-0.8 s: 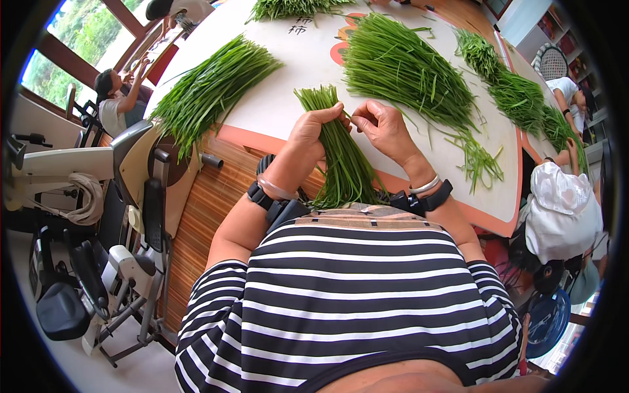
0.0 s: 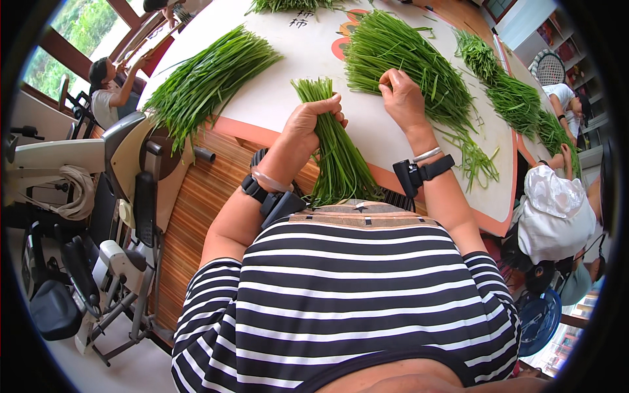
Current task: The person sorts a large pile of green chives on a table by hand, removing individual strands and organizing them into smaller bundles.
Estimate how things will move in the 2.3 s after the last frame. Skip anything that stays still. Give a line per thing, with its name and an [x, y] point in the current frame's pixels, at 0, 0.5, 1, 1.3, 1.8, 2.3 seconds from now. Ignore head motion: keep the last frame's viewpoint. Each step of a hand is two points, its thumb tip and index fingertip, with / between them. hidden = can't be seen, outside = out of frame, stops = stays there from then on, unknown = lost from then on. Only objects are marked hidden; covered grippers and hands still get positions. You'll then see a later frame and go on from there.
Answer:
small bundle of green chives: [334, 142] [338, 140] [343, 139] [345, 138] [313, 120] [333, 137]
single chive strand: hidden [363, 92] [422, 141] [377, 139] [404, 112] [380, 159]
left hand: [337, 96]/[337, 99] [341, 91]/[347, 91] [345, 92]/[348, 100] [351, 93]/[357, 95] [291, 68]/[302, 65] [334, 90]/[341, 88]
right hand: [383, 85]/[384, 81] [372, 93]/[378, 91] [360, 115]/[365, 109] [371, 100]/[375, 95] [404, 76]/[404, 77] [346, 96]/[351, 98]

